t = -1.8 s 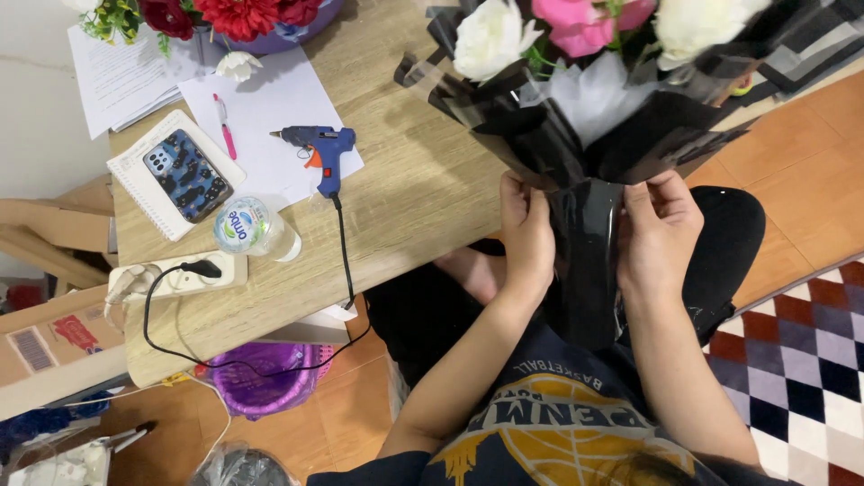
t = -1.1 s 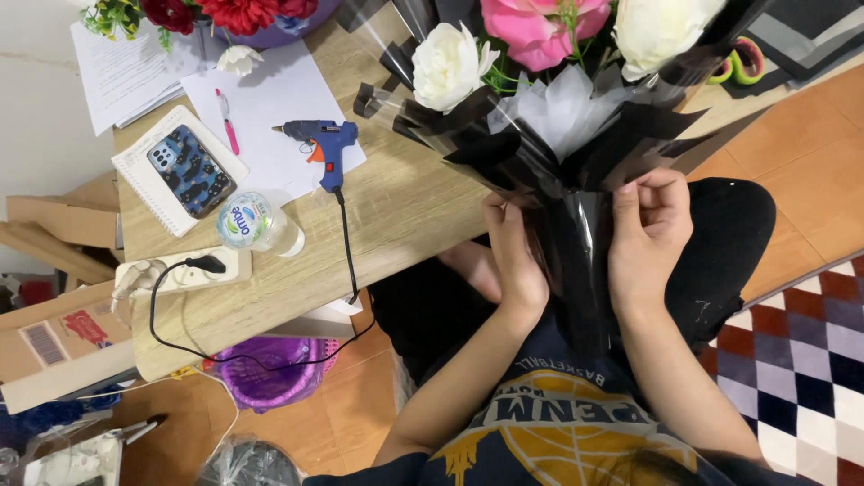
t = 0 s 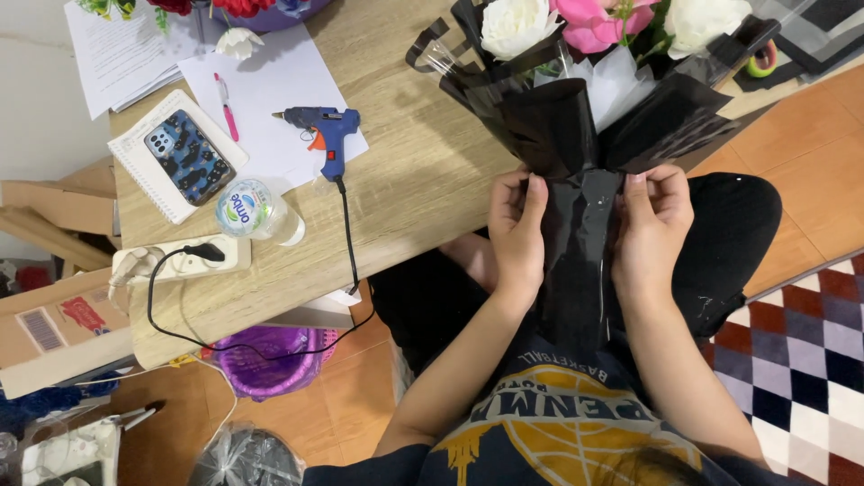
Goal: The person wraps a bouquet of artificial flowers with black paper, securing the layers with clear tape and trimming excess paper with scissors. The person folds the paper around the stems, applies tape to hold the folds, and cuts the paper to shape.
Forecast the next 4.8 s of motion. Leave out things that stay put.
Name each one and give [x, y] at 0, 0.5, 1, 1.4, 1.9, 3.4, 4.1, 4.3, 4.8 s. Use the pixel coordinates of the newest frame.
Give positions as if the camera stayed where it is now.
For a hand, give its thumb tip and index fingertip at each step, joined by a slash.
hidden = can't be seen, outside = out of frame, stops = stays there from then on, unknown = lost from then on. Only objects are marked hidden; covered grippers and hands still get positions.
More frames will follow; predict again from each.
flower bouquet wrapped in black paper: [587, 119] [567, 99] [515, 92] [509, 93] [511, 99] [509, 106] [513, 103] stops
black wrapping paper sheet: [582, 257] [568, 232] [529, 210] [521, 205] [518, 197] [520, 192] [525, 193] stops
left hand: [536, 177]/[537, 184] [528, 153]/[522, 157] [493, 133]/[481, 147] [480, 137]/[473, 148] [477, 138]/[474, 147] [482, 139]/[479, 146] [484, 141]/[482, 150] [484, 145]/[483, 154] [485, 139]/[473, 142]
right hand: [638, 171]/[637, 174] [623, 151]/[620, 154] [560, 138]/[565, 140] [556, 149]/[562, 144] [558, 152]/[570, 146] [554, 141]/[567, 145] [549, 143]/[560, 144] [547, 141]/[558, 144] [550, 140]/[566, 130]

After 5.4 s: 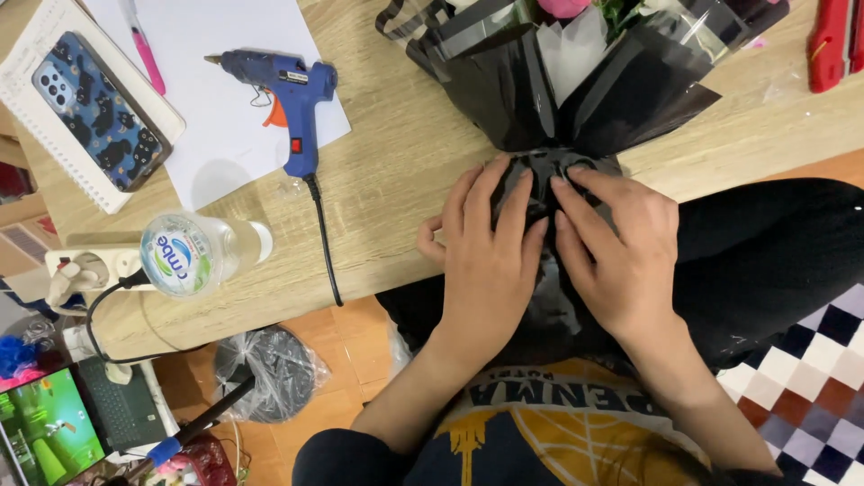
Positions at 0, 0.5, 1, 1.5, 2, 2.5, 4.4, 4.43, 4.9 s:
flower bouquet wrapped in black paper: [567, 88] [559, 86] [555, 89] [547, 92] [544, 97] [553, 99] [521, 56] [521, 60] [529, 71]
black wrapping paper sheet: [551, 263] [524, 251] [512, 245] [515, 247] [528, 260] [543, 260] [470, 198] [470, 200] [471, 218]
left hand: [537, 216]/[529, 178] [510, 169]/[485, 133] [497, 146]/[485, 130] [500, 149]/[485, 149] [513, 210]/[519, 172] [547, 256]/[537, 194] [473, 236]/[474, 213] stops
right hand: [567, 207]/[556, 181] [545, 197]/[546, 160] [548, 199]/[538, 152] [537, 202]/[535, 149] [534, 226]/[549, 157] [551, 283]/[577, 206] unknown

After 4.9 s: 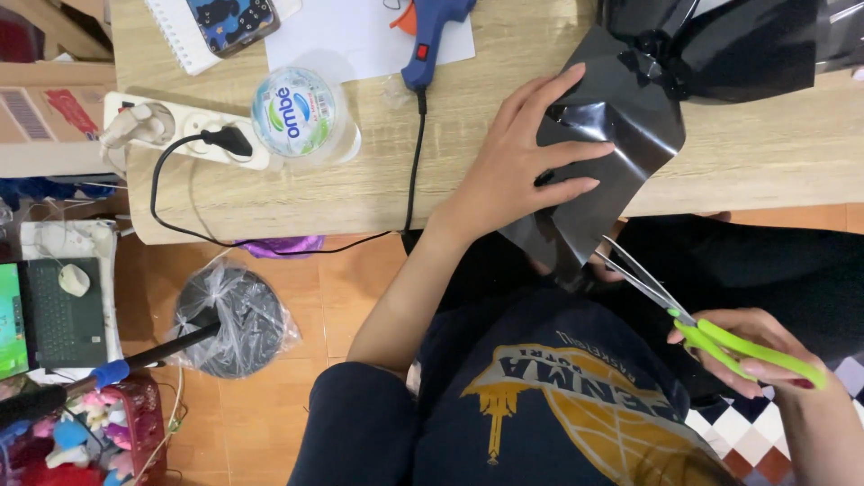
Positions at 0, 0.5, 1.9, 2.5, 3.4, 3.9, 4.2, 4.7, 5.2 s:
flower bouquet wrapped in black paper: [689, 34] [684, 32] outside outside outside outside outside outside [608, 20]
black wrapping paper sheet: [601, 155] [600, 155] [595, 147] [610, 141] [613, 123] [733, 75] [804, 24] outside outside
green-handled scissors: [689, 324] [661, 292] hidden outside stops
left hand: [593, 178]/[611, 154] [593, 178]/[607, 144] [566, 265]/[579, 210] [558, 217]/[590, 200] [625, 267]/[585, 167] [672, 83]/[702, 30] [752, 67]/[740, 43] outside/[860, 82] [812, 109]/[765, 81]
right hand: [737, 365]/[669, 339] [707, 329]/[640, 307] unknown

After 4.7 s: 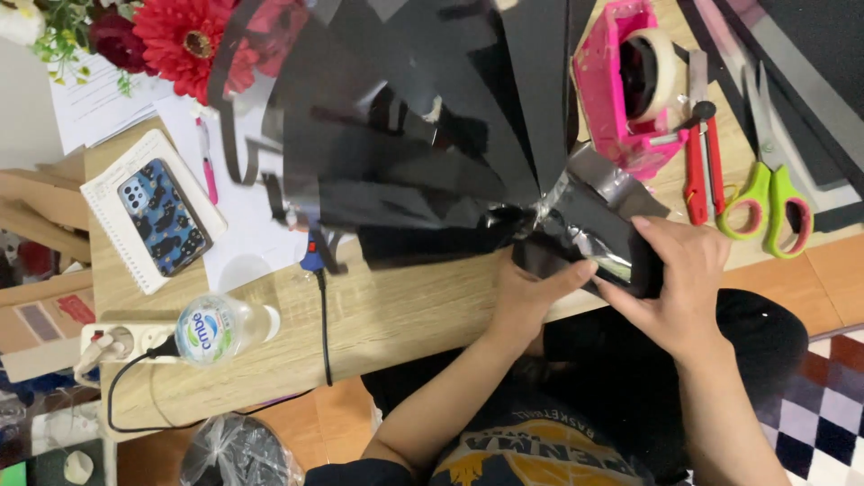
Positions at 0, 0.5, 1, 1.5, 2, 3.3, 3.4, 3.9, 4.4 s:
flower bouquet wrapped in black paper: [452, 162] [425, 205] [425, 207] [432, 194] stops
black wrapping paper sheet: [601, 203] [579, 206] [586, 208] [610, 208] [609, 203] [614, 185] stops
green-handled scissors: [767, 175] [767, 175] [767, 175] [767, 175] [767, 169] [673, 400] [645, 412] [631, 352] [633, 351]
left hand: [594, 264]/[579, 232] [566, 249]/[544, 226] [555, 248]/[545, 252] [572, 271]/[553, 261] [605, 253]/[593, 238] [609, 238]/[592, 222] [613, 238]/[593, 219] [610, 239]/[603, 245] [612, 239]/[609, 244]
right hand: [598, 277]/[638, 222] [583, 303]/[630, 203] [686, 249]/[642, 217] [653, 251]/[672, 217] [796, 216]/[819, 197] [657, 427]/[642, 395] [640, 443]/[622, 405] [647, 388]/[615, 351] [643, 384]/[618, 355]

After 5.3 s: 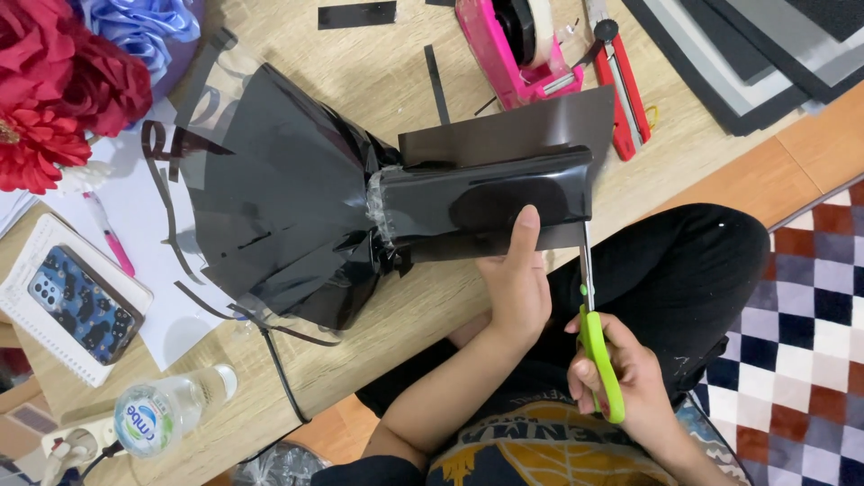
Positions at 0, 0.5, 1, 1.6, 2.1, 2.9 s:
flower bouquet wrapped in black paper: [331, 207] [332, 208] [337, 211] [338, 212] [338, 215] [350, 209]
black wrapping paper sheet: [506, 151] [532, 158] [528, 164] [519, 165] [516, 171] [508, 163]
green-handled scissors: [590, 313] [597, 300] [596, 296] [596, 285] [601, 276] [589, 251]
left hand: [528, 214]/[523, 216] [526, 227]/[516, 243] [535, 233]/[524, 276] [537, 236]/[524, 217] [538, 243]/[529, 234] [542, 220]/[512, 198]
right hand: [574, 361]/[567, 332] [586, 360]/[564, 323] [576, 349]/[567, 317] [574, 337]/[565, 305] [579, 328]/[568, 294] [567, 298]/[564, 281]

